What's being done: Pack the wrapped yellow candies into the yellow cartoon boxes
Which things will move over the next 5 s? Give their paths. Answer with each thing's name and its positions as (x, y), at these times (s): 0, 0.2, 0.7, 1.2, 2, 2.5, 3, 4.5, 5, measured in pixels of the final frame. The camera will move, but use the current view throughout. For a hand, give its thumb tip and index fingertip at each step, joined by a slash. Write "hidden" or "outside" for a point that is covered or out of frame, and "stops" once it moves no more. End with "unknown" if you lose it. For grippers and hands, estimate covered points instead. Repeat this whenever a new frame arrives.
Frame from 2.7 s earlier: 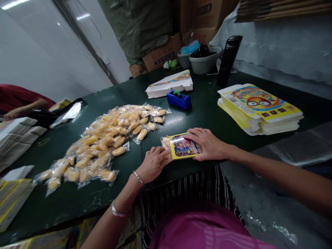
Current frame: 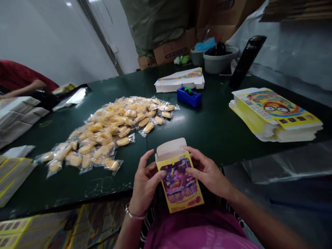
yellow cartoon candy box: (179, 180) (184, 202) (185, 213) (186, 215) (186, 215) (186, 216) (184, 217) hidden hidden
left hand: (166, 172)/(155, 152) (170, 193)/(163, 171) (159, 200)/(165, 188) (165, 191)/(163, 185) (174, 187)/(174, 193) (170, 203)/(177, 193) (169, 200)/(172, 194) unknown
right hand: (186, 169)/(183, 148) (192, 189)/(186, 169) (189, 193)/(185, 180) (193, 186)/(197, 179) (195, 186)/(191, 187) (196, 197)/(189, 192) (188, 194)/(187, 192) (190, 85)/(193, 90) (195, 90)/(195, 92)

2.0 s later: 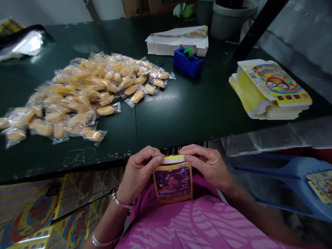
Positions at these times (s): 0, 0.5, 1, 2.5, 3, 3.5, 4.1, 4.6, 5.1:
yellow cartoon candy box: (173, 180) (173, 181) (171, 182) hidden hidden (160, 131) (156, 108) (159, 108) (156, 111)
left hand: (163, 156)/(163, 162) (157, 170)/(165, 162) (157, 168)/(160, 163) unknown
right hand: (184, 156)/(180, 156) (184, 165)/(177, 161) (176, 163)/(175, 161) (191, 46)/(193, 54) (196, 54)/(196, 57) (198, 53)/(196, 60) (173, 106)/(174, 117) (170, 106)/(172, 115) (164, 111)/(169, 119)

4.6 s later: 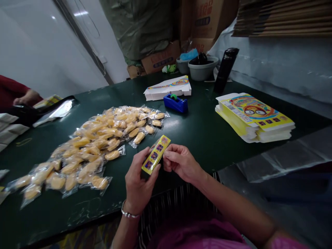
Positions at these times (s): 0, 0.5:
left hand: (157, 164)/(149, 148) (158, 163)/(157, 153)

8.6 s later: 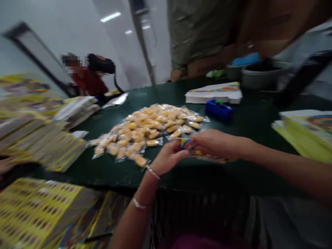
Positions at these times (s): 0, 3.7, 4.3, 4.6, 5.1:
yellow cartoon candy box: (200, 149) (222, 238) (230, 244) (226, 235) (221, 238)
left hand: (193, 152)/(193, 149) (195, 200)/(196, 200) (208, 203)/(202, 201) (209, 193)/(206, 197) (201, 200)/(202, 194)
right hand: (198, 149)/(195, 150) (226, 197)/(231, 192) (233, 207)/(237, 205) (231, 195)/(233, 198) (231, 209)/(228, 201)

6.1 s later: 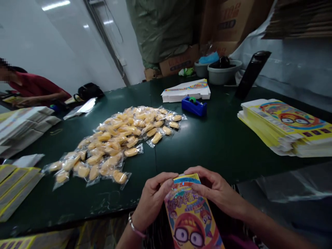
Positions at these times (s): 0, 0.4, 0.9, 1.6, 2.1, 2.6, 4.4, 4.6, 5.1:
yellow cartoon candy box: (191, 216) (194, 188) (194, 169) (196, 166) (195, 166) (181, 133) (194, 152) (203, 153) (197, 154)
pair of wrapped yellow candies: hidden hidden hidden hidden hidden hidden hidden (111, 165) (151, 169)
left hand: (174, 181)/(179, 180) (171, 154)/(175, 157) (184, 146)/(183, 147) (187, 149)/(188, 150) (189, 149)/(188, 150) (173, 140)/(177, 129) (173, 160)/(171, 156) (124, 162)/(119, 155) (152, 169)/(150, 156)
right hand: (193, 187)/(186, 177) (190, 158)/(186, 154) (203, 134)/(199, 130) (199, 95)/(199, 100) (201, 105)/(202, 107) (217, 109)/(216, 115) (206, 157)/(197, 139) (199, 140)/(194, 138) (207, 169)/(194, 146)

